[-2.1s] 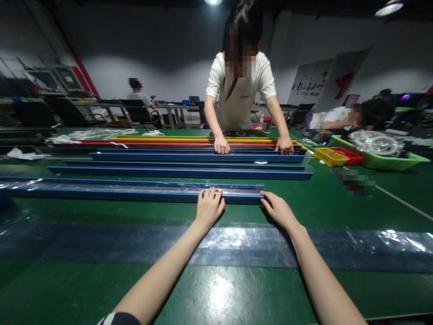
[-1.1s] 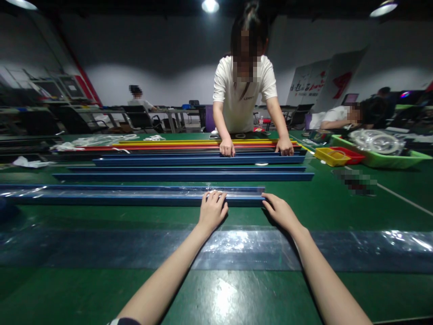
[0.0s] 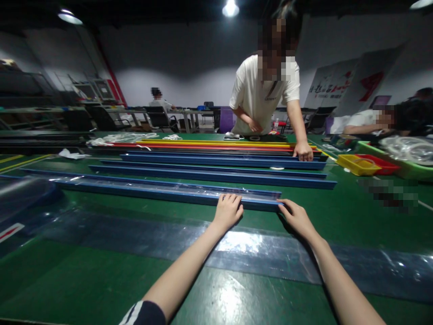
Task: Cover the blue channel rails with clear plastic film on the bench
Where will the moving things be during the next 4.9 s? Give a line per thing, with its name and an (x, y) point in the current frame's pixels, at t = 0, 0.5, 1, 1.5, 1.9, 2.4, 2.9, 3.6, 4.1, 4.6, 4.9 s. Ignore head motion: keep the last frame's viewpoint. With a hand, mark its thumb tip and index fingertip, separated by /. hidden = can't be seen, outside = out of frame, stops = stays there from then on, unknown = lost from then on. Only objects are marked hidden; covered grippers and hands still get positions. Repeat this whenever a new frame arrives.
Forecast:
blue channel rail lined with clear film: (142, 190) (142, 191) (152, 188) (154, 190) (155, 189) stops
left hand: (242, 205)/(243, 199) (244, 204)/(243, 200) (247, 203)/(245, 201) (249, 203)/(244, 201) (252, 203)/(244, 198) (252, 203)/(242, 199) (250, 203)/(239, 201) stops

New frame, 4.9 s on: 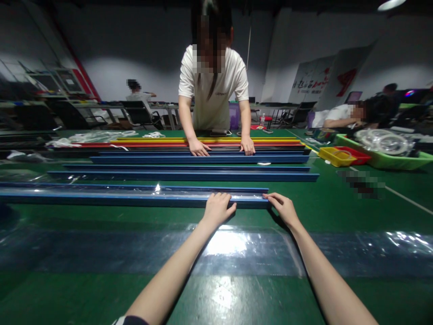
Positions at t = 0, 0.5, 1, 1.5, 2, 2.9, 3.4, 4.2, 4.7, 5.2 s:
blue channel rail lined with clear film: (133, 196) (131, 196) (124, 196) (122, 197) (122, 196) (133, 196) stops
left hand: (235, 203)/(230, 202) (236, 204)/(231, 200) (212, 202)/(206, 198) (203, 202)/(197, 202) (203, 203)/(196, 203) (211, 203)/(208, 196) (211, 203)/(207, 202) stops
right hand: (268, 197)/(265, 198) (267, 197)/(263, 199) (259, 202)/(258, 199) (240, 204)/(239, 202) (244, 203)/(241, 203) (267, 203)/(263, 203) (266, 203)/(263, 203) (245, 206)/(247, 202) stops

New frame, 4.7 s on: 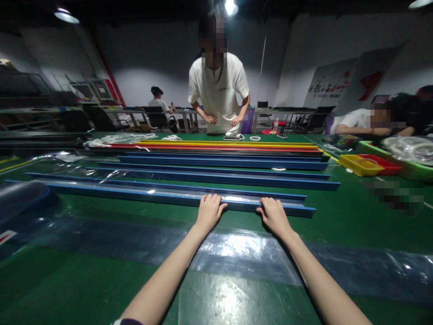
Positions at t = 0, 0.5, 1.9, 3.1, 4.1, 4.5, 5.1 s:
blue channel rail lined with clear film: (156, 193) (155, 194) (163, 195) (162, 194) (166, 194) stops
left hand: (226, 204)/(221, 204) (226, 204)/(221, 204) (226, 204)/(219, 204) (226, 204)/(218, 199) (217, 204)/(215, 198) (214, 203)/(210, 200) (214, 202)/(206, 203)
right hand: (259, 208)/(260, 207) (259, 207)/(260, 207) (274, 208)/(273, 208) (274, 209)/(273, 208) (276, 208)/(275, 208) (280, 207)/(280, 206) (280, 206)/(280, 207)

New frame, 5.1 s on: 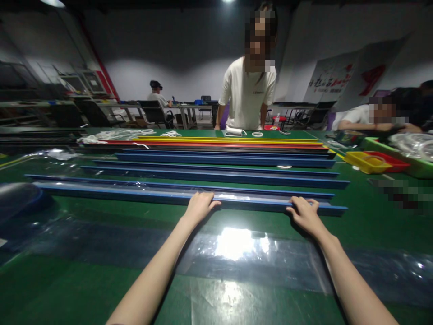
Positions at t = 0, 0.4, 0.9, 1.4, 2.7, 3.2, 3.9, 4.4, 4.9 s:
blue channel rail lined with clear film: (170, 194) (173, 194) (169, 194) (169, 194) (201, 195) (199, 194) (196, 194) (200, 196) (201, 195)
left hand: (220, 203)/(212, 203) (220, 203)/(213, 203) (220, 202)/(215, 196) (220, 202)/(215, 197) (215, 200)/(210, 194) (215, 199)/(209, 197) (212, 200)/(204, 194) stops
right hand: (289, 207)/(289, 207) (288, 206)/(289, 206) (288, 207)/(287, 206) (267, 208)/(267, 203) (269, 200)/(270, 201) stops

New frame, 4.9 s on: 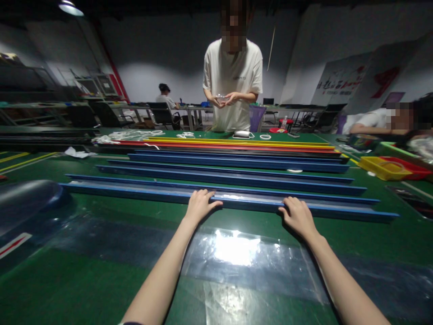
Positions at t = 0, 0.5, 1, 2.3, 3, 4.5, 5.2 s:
blue channel rail lined with clear film: (211, 197) (208, 197) (209, 196) (206, 196) (211, 197) (225, 198) (227, 198)
left hand: (222, 203)/(215, 193) (221, 203)/(212, 197) (221, 202)/(210, 199) (222, 202)/(221, 198) (212, 203)/(206, 199) (207, 199)/(198, 199) (203, 202)/(198, 199)
right hand: (282, 207)/(283, 208) (281, 207)/(283, 208) (281, 207)/(283, 208) (281, 207)/(283, 208) (281, 207)/(283, 208) (268, 209)/(271, 205) (232, 205)/(235, 205)

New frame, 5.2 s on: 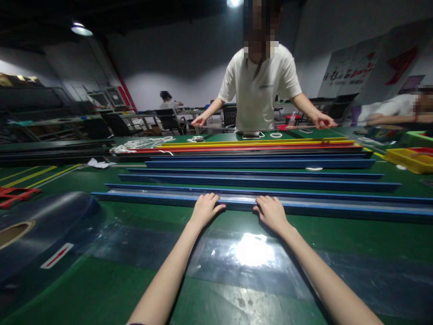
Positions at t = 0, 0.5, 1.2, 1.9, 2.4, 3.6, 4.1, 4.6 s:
blue channel rail lined with clear film: (249, 200) (240, 202) (241, 201) (249, 201) stops
right hand: (255, 207)/(257, 208) (256, 206)/(258, 207) (256, 207)/(258, 207) (279, 207)/(279, 208) (285, 209)/(286, 210) (285, 209)/(287, 211) (284, 209)/(286, 209) (284, 209)/(285, 207)

